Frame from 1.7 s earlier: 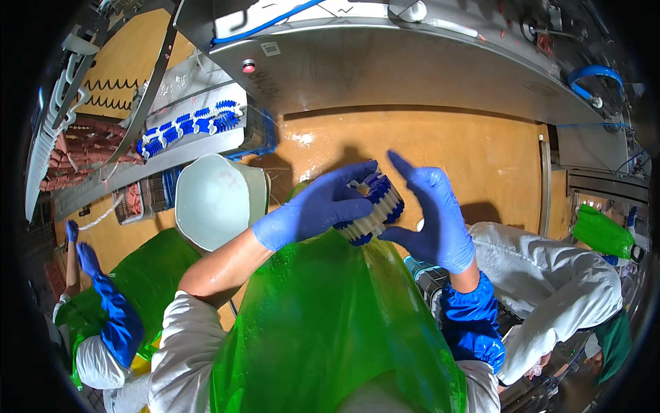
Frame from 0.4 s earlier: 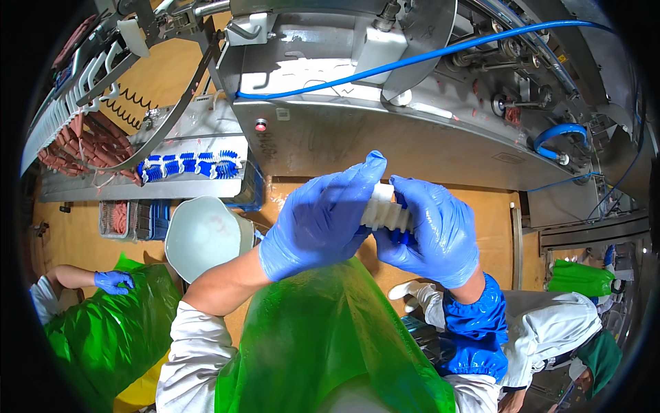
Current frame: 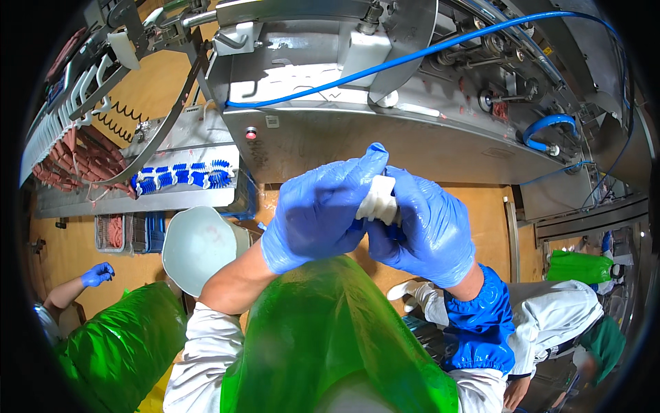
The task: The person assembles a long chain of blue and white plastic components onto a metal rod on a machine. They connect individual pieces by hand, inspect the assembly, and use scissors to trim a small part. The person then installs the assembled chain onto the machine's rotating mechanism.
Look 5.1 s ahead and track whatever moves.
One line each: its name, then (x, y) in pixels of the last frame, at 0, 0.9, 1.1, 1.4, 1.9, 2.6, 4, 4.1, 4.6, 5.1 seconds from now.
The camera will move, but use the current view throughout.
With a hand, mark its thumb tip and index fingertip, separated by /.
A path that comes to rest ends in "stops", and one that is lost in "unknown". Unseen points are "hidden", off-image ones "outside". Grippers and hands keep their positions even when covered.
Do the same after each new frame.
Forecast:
blue and white plastic link chain: (379, 202) (405, 172) (412, 159) (396, 140) (371, 139) (336, 193) (331, 186) (343, 188) (369, 185) (342, 252)
left hand: (359, 210)/(386, 158) (381, 184)/(392, 123) (388, 172)/(394, 113) (378, 157)/(376, 95) (352, 161)/(346, 89) (348, 224)/(345, 96) (352, 199)/(345, 122) (365, 221)/(354, 129) (375, 231)/(376, 135) (328, 256)/(354, 234)
right hand: (375, 220)/(390, 170) (400, 192)/(415, 116) (407, 183)/(431, 94) (385, 164)/(415, 83) (366, 162)/(389, 53) (340, 236)/(352, 96) (319, 234)/(351, 107) (324, 246)/(355, 121) (350, 239)/(381, 146) (338, 278)/(331, 222)

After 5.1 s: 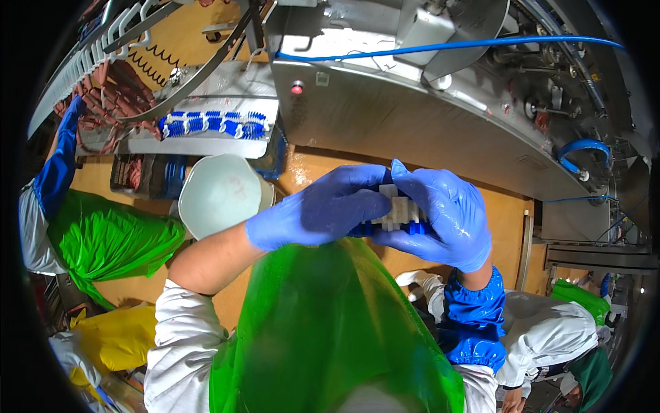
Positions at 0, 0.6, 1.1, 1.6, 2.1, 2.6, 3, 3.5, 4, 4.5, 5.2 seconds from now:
blue and white plastic link chain: (394, 213) (360, 261) (368, 253) (366, 234) (397, 193) (411, 199) (401, 177) (410, 179) (382, 243) (381, 234) (383, 218)
left hand: (379, 214)/(407, 197) (357, 262)/(367, 230) (363, 273)/(367, 196) (349, 243)/(374, 179) (380, 191)/(411, 147) (391, 172)/(436, 132) (387, 183)/(413, 122) (405, 195)/(417, 140) (368, 240)/(375, 220) (366, 255)/(385, 195) (369, 237)/(371, 182)
right hand: (381, 241)/(392, 176) (347, 275)/(354, 226) (347, 282)/(375, 219) (336, 257)/(370, 189) (407, 198)/(395, 151) (436, 190)/(424, 155) (388, 191)/(411, 151) (382, 206)/(424, 123) (373, 263)/(373, 205) (368, 265)/(378, 198) (364, 247)/(387, 178)

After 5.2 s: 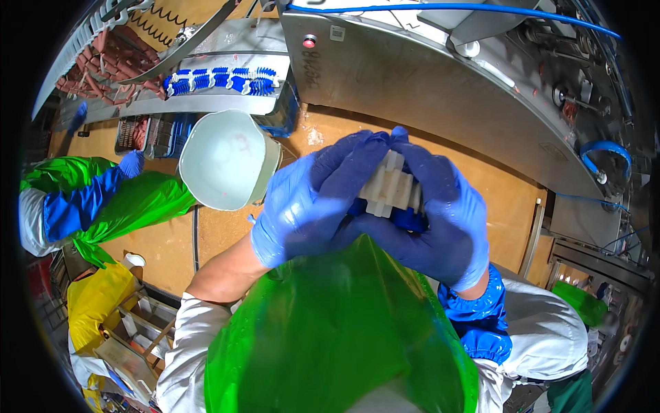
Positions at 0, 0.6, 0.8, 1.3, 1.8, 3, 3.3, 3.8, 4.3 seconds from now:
blue and white plastic link chain: (390, 190) (417, 151) (414, 131) (430, 110) (455, 42) outside (456, 12) (462, 38) (446, 34)
left hand: (372, 210)/(380, 145) (389, 178)/(394, 104) (387, 163)/(390, 86) (398, 128)/(401, 60) (413, 71)/outside outside (385, 15)/outside (408, 38)/outside (421, 87)/outside
right hand: (365, 222)/(399, 142) (378, 183)/(431, 96) (388, 167)/(432, 82) (407, 130)/(464, 44) (442, 68)/outside outside unknown

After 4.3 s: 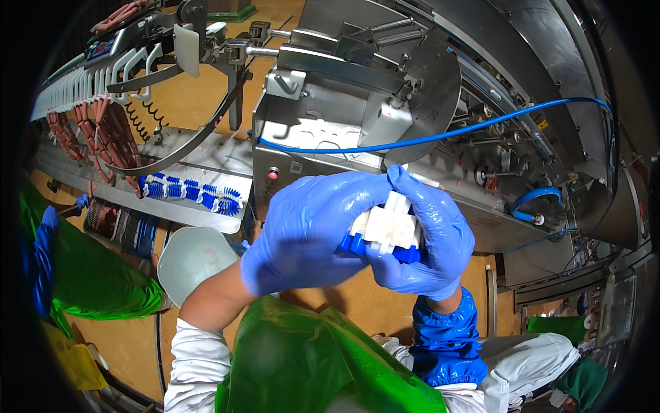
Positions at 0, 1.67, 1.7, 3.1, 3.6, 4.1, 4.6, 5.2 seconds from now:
blue and white plastic link chain: (384, 229) (388, 242) (389, 242) (262, 282) (202, 296) (153, 344) (84, 313) (77, 255)
left hand: (374, 245)/(388, 187) (395, 279)/(397, 218) (396, 280)/(398, 219) (247, 269)/(255, 251) (219, 307)/(171, 267) (153, 345)/(120, 316) (74, 305)/(71, 277) (64, 248)/(69, 238)
right hand: (371, 237)/(399, 167) (387, 255)/(394, 196) (387, 255)/(395, 197) (281, 228)/(272, 210) (195, 184)/(184, 163) (131, 235)/(122, 224) (190, 263)/(196, 259) (63, 121)/(69, 120)

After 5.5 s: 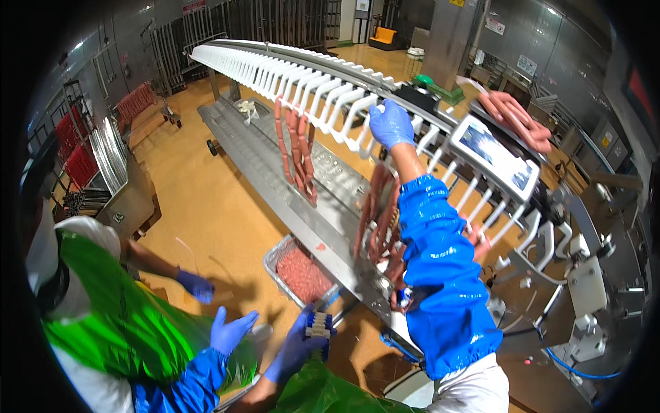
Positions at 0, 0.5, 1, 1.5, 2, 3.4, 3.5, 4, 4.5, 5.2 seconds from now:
blue and white plastic link chain: (318, 332) (292, 290) (330, 328) outside hidden outside outside (566, 412) (565, 411) outside
metal scissors: hidden hidden (394, 97) (549, 408) hidden (582, 401) (582, 402) (575, 402) (575, 400) outside
left hand: (326, 340)/(317, 311) (293, 301)/(293, 278) (329, 333)/(334, 297) outside/(510, 392) unknown
right hand: (371, 109)/(382, 111) (381, 88)/(387, 88) (391, 122)/(390, 121) outside/(533, 406) unknown

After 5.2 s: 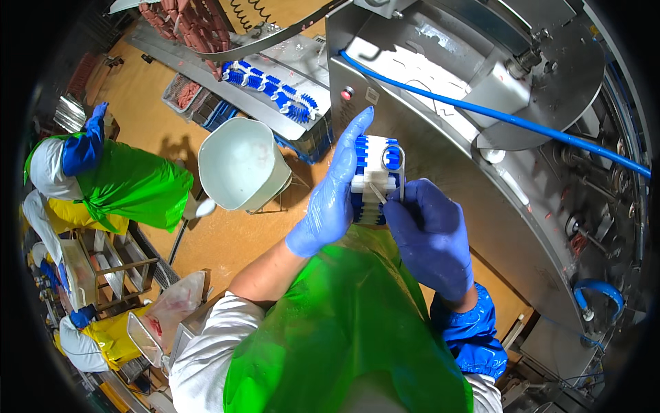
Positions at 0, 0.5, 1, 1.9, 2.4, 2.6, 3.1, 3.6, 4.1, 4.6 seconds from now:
blue and white plastic link chain: (376, 180) (362, 184) (363, 181) (367, 174) (359, 178) (362, 178) (360, 184) (360, 183) (352, 176) (354, 180)
metal scissors: (397, 190) (381, 198) (384, 198) (393, 193) (398, 188) (401, 189) (398, 194) (396, 196) (387, 191) (408, 191)
left hand: (351, 146)/(371, 116) (341, 155)/(363, 118) (344, 157)/(362, 115) (358, 168)/(369, 116) (308, 112)/(376, 113) (306, 109)/(378, 110) (301, 133)/(376, 110) (304, 147)/(377, 112) (330, 168)/(359, 112) (314, 106)/(370, 120)
right hand: (391, 207)/(393, 209) (381, 214)/(383, 218) (381, 213)/(383, 217) (385, 200)/(391, 200) (388, 197)/(396, 207) (392, 200)/(398, 211) (388, 205)/(391, 217) (386, 209)/(386, 217) (376, 198)/(379, 203) (391, 186)/(386, 194)

